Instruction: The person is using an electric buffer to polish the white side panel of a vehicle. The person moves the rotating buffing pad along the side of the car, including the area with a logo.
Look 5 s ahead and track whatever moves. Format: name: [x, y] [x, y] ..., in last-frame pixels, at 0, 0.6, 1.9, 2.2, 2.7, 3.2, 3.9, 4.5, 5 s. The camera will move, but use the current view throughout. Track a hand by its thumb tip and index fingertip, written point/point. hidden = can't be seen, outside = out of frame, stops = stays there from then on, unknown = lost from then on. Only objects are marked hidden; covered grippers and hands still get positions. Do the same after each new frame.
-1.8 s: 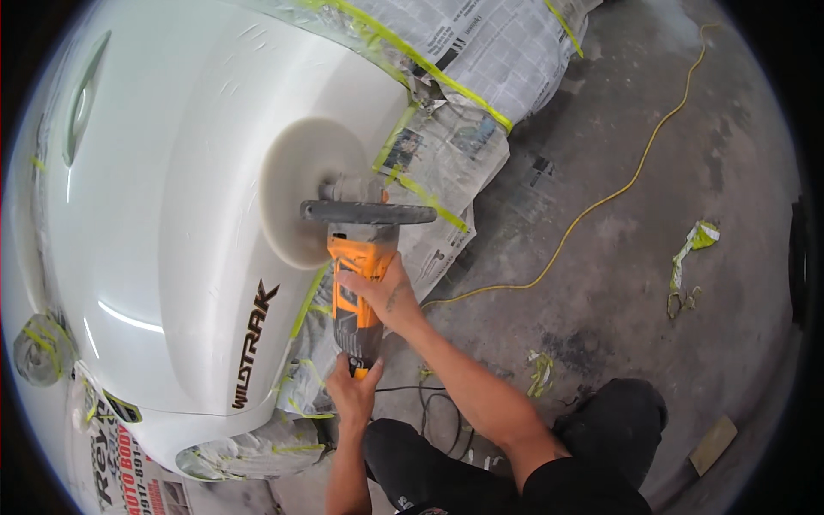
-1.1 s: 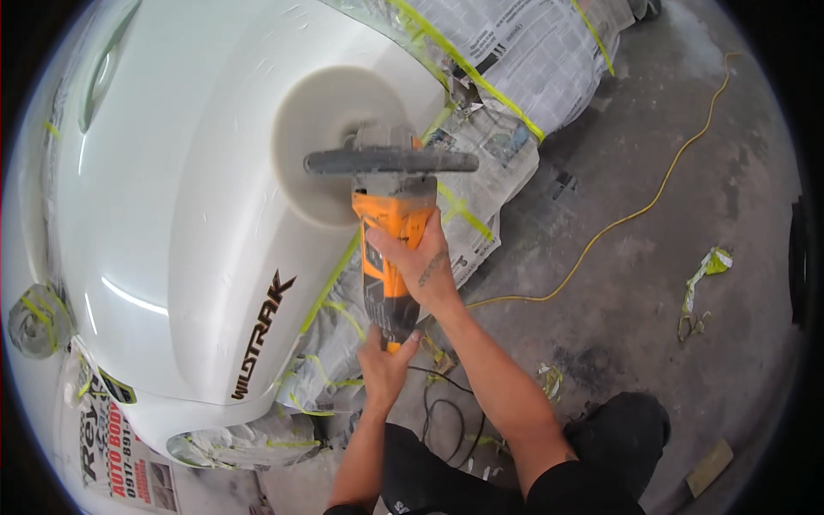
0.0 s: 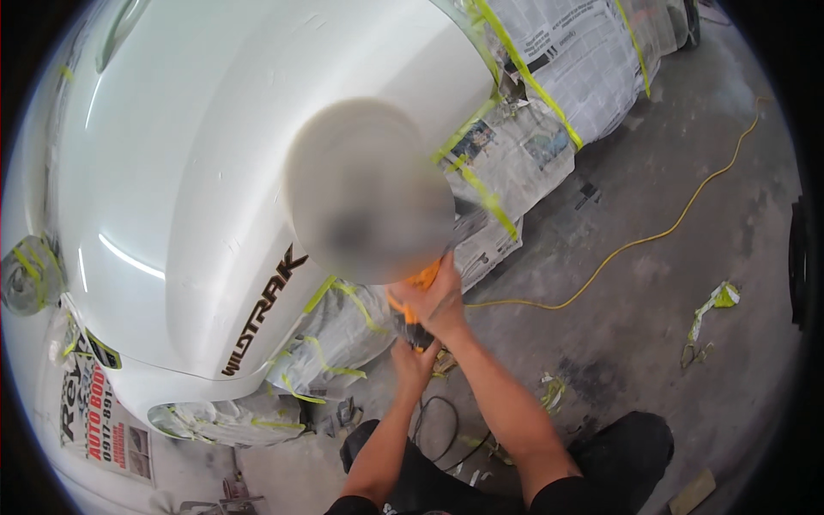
orange electric buffer with round white pad: [402, 242] [418, 228] [422, 219] [470, 164] [415, 236] [345, 312] [484, 143] [376, 274] [463, 174]
left hand: [439, 338]/[420, 335] [439, 339]/[419, 337] [428, 336]/[404, 333] [458, 304]/[428, 300] [416, 353]/[392, 345] [397, 386]/[382, 379] [463, 287]/[436, 282] [396, 375]/[373, 371] [432, 315]/[404, 312]
right hand: [390, 278]/[421, 244] [398, 275]/[420, 245] [409, 306]/[422, 266] [448, 257]/[456, 227] [395, 326]/[408, 292] [354, 384]/[364, 340] [461, 228]/[466, 206] [367, 359]/[381, 318] [432, 264]/[440, 237]

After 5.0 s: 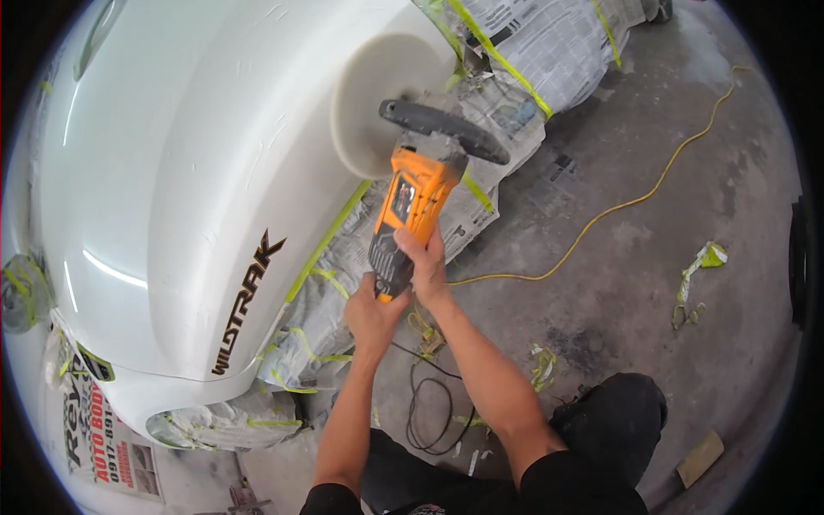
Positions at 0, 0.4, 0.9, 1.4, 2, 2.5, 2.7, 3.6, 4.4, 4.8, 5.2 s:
orange electric buffer with round white pad: [425, 154] [388, 193] [437, 129] [347, 281] [384, 207] [334, 301] [374, 246] [290, 364] [323, 323] [282, 378] [340, 302]
left hand: [407, 289]/[381, 290] [395, 314]/[372, 311] [429, 272]/[399, 269] [392, 371]/[373, 372] [416, 321]/[394, 317] [391, 370]/[382, 364] [402, 349]/[392, 342] [329, 368]/[324, 361] [358, 356]/[335, 345] [312, 373]/[298, 369] [378, 337]/[377, 330]
right hand: [400, 234]/[408, 213] [373, 273]/[385, 246] [412, 212]/[421, 193] [351, 354]/[363, 317] [378, 297]/[389, 260] [363, 385]/[358, 348] [388, 367]/[388, 336] [365, 379]/[358, 349] [373, 372]/[376, 359] [354, 375]/[354, 363] [396, 355]/[399, 338]

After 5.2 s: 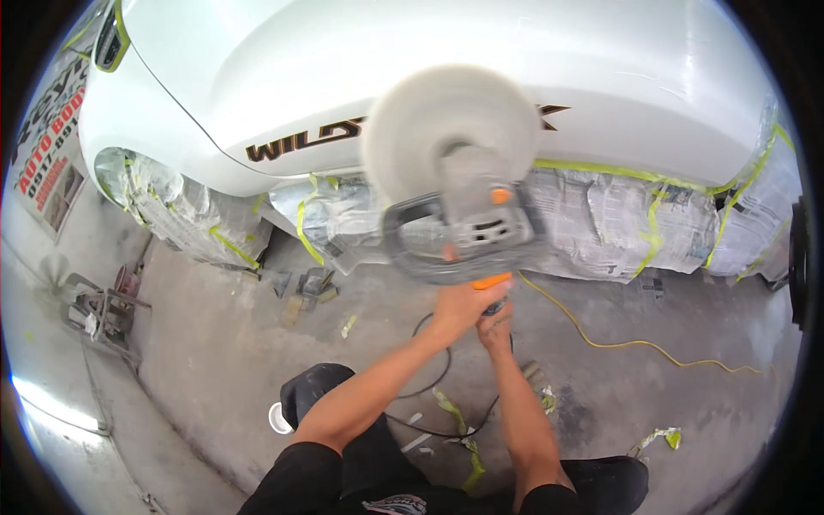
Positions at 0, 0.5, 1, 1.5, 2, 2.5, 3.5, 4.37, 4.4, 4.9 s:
orange electric buffer with round white pad: [472, 215] [438, 208] [268, 217] [421, 200] [307, 210] [234, 212] [214, 213] [273, 190] [261, 195] [200, 222]
left hand: [504, 285]/[492, 274] [465, 281]/[445, 248] [315, 227]/[307, 218] [447, 274]/[437, 253] [348, 235]/[333, 225] [261, 217]/[257, 209] [246, 213]/[252, 204] [311, 230]/[296, 210] [304, 230]/[291, 211] [230, 227]/[237, 219]
right hand: [465, 306]/[474, 291] [440, 301]/[448, 288] [359, 255]/[368, 244] [432, 299]/[443, 289] [390, 270]/[396, 255] [326, 252]/[335, 238] [323, 263]/[333, 242] [358, 306]/[369, 292] [353, 305]/[364, 291] [289, 279]/[302, 259]

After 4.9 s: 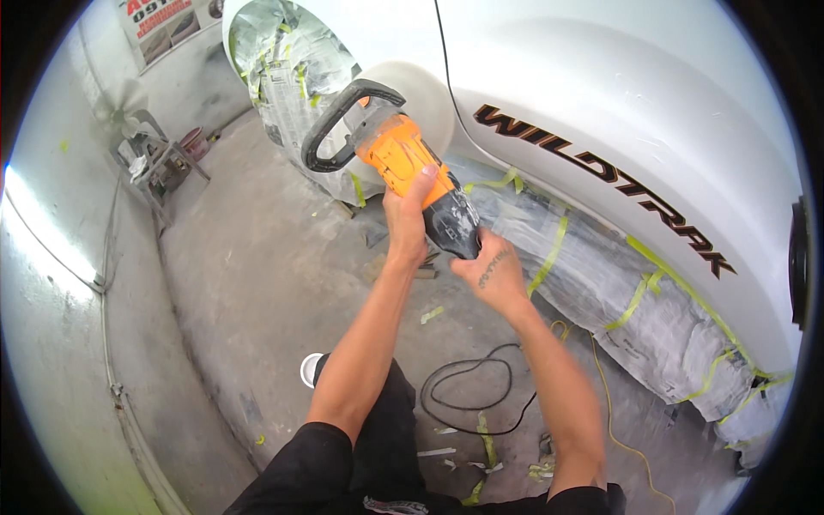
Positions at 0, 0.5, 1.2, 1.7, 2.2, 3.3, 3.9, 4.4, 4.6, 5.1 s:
orange electric buffer with round white pad: [389, 140] [558, 188] [428, 153] [593, 242] [510, 214] [634, 292] [446, 186] [590, 270] [652, 314] [505, 213]
left hand: [431, 171]/[432, 164] [575, 279]/[555, 230] [458, 202]/[460, 187] [597, 330]/[582, 286] [535, 284]/[521, 258] [602, 351]/[593, 315] [452, 232]/[466, 214] [581, 331]/[573, 315] [620, 359]/[607, 326] [542, 301]/[521, 262]
right hand: [458, 260]/[475, 247] [521, 335]/[535, 323] [478, 276]/[492, 261] [534, 357]/[550, 344] [501, 320]/[512, 309] [539, 353]/[553, 343] [492, 288]/[505, 272] [547, 351]/[556, 344] [551, 362]/[562, 354] [502, 315]/[511, 302]

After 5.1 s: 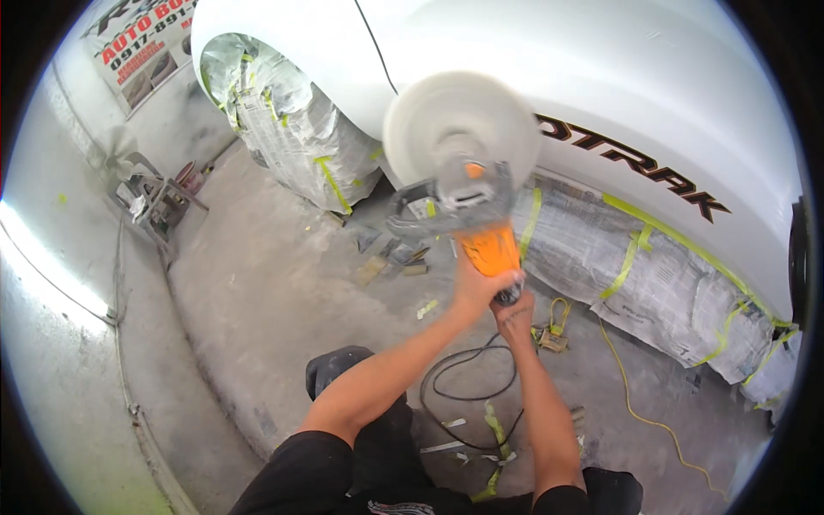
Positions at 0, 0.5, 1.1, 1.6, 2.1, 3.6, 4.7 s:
orange electric buffer with round white pad: [474, 196] [433, 197] [621, 258] [451, 215] [608, 268] [676, 288] [659, 274]
left hand: [521, 276]/[495, 240] [498, 242]/[470, 221] [594, 340]/[579, 289] [506, 267]/[487, 242] [602, 348]/[599, 324] [651, 365]/[656, 311] [663, 369]/[660, 337]
right hand: [490, 298]/[498, 285] [495, 287]/[505, 269] [544, 340]/[553, 333] [495, 303]/[504, 293] [559, 338]/[567, 330] [584, 328]/[590, 320] [602, 370]/[604, 367]

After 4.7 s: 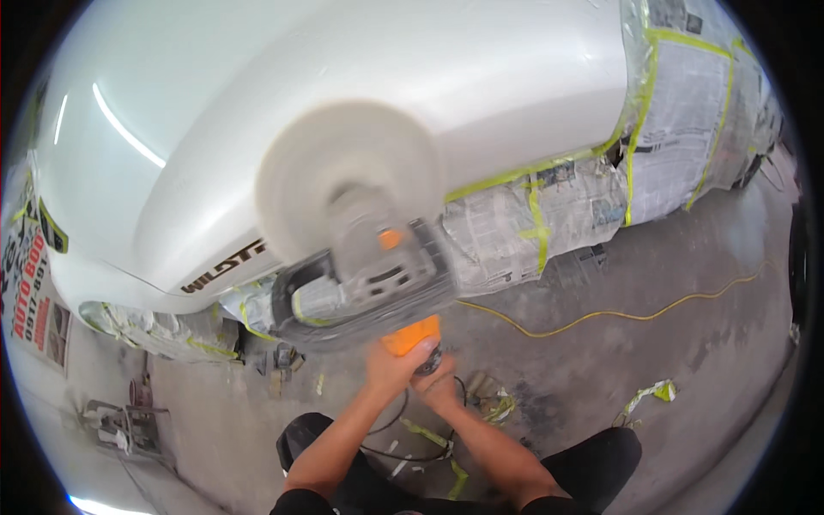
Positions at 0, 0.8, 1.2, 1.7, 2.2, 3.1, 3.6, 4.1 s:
orange electric buffer with round white pad: [382, 268] [605, 168] [539, 209] [332, 298] [558, 194] [606, 130] [605, 109] [627, 87]
left hand: [429, 342]/[415, 316] [635, 255]/[585, 204] [559, 302]/[513, 257] [407, 337]/[392, 317] [593, 284]/[548, 246] [654, 220]/[603, 179] [653, 208]/[597, 162] [666, 196]/[614, 145]
right hand: [402, 366]/[410, 359] [562, 296]/[558, 293] [511, 330]/[510, 316] [421, 368]/[426, 350] [541, 322]/[541, 314] [589, 279]/[589, 280] [578, 269]/[579, 274] [576, 272]/[577, 263]

